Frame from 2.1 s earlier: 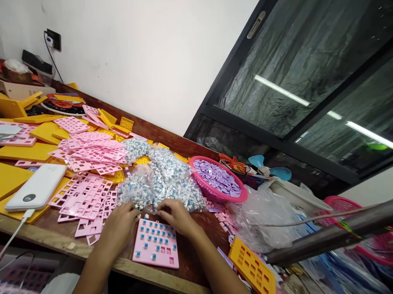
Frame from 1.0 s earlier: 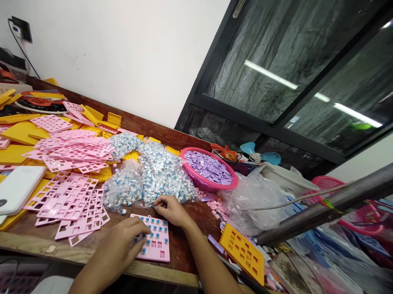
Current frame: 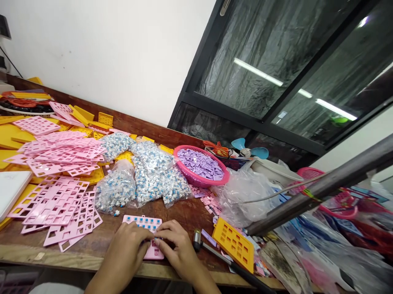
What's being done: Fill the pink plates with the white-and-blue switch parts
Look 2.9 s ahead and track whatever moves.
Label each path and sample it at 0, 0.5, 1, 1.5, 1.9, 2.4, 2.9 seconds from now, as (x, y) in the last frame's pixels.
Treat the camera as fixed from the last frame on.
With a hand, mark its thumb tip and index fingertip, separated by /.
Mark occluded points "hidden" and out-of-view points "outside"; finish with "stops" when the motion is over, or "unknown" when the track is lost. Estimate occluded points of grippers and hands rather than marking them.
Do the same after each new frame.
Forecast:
pink plate filled with blue switches: (144, 232) (144, 232) (144, 232) (137, 238) (139, 234) (141, 237) (141, 237)
left hand: (147, 240)/(155, 242) (147, 241)/(154, 243) (112, 215)/(120, 209) (125, 217)/(124, 219) (149, 237)/(146, 246) (138, 250)/(142, 217) (135, 254)/(141, 216)
right hand: (158, 239)/(152, 236) (155, 243)/(152, 244) (152, 244)/(151, 246) (154, 251)/(147, 248) (150, 245)/(145, 236) (150, 254)/(145, 251) (153, 251)/(146, 250)

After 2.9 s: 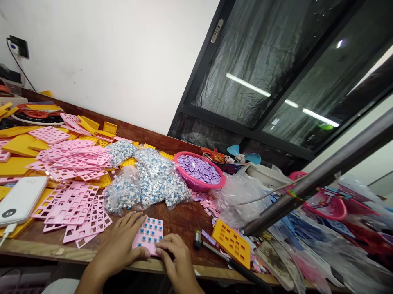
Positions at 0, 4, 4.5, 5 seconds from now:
pink plate filled with blue switches: (148, 236) hidden hidden outside

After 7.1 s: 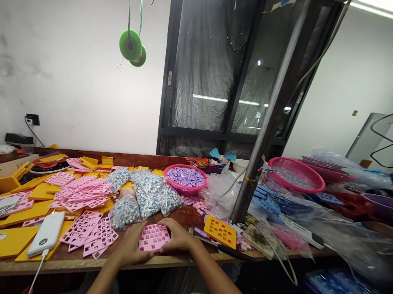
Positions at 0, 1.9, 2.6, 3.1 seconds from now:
small mallet with black handle: (218, 246) (218, 246) (209, 246) (186, 233)
right hand: (162, 253)/(158, 223) (163, 241)/(163, 221) (224, 258)/(218, 253) (197, 244)/(196, 246)

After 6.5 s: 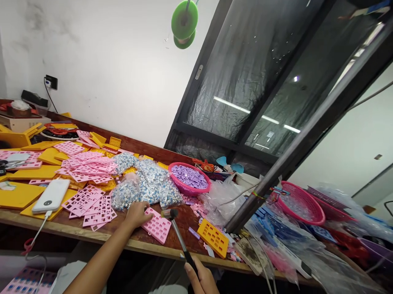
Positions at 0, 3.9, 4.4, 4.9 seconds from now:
pink base tray: (157, 227) (193, 216) stops
pink grid plate with square holes: (157, 225) (193, 215) stops
small mallet with black handle: (182, 244) (191, 244) stops
pink grid plate with square holes: hidden hidden (119, 209) (138, 227)

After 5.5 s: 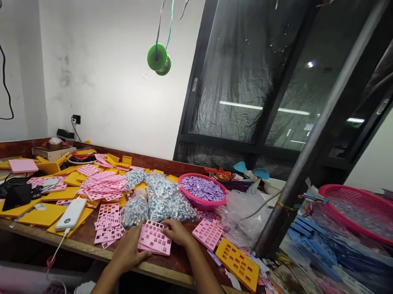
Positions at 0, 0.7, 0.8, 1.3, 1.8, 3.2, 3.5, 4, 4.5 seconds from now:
left hand: (147, 251)/(145, 222) (147, 252)/(146, 224) (146, 252)/(146, 224) (150, 249)/(149, 228) (149, 251)/(148, 234) (147, 251)/(148, 237) stops
right hand: (161, 230)/(160, 228) (159, 256)/(157, 226) (158, 253)/(157, 226) (159, 262)/(158, 228) (158, 265)/(158, 232) (159, 263)/(158, 230) (158, 264)/(159, 230) (156, 265)/(158, 229) (152, 259)/(155, 231)

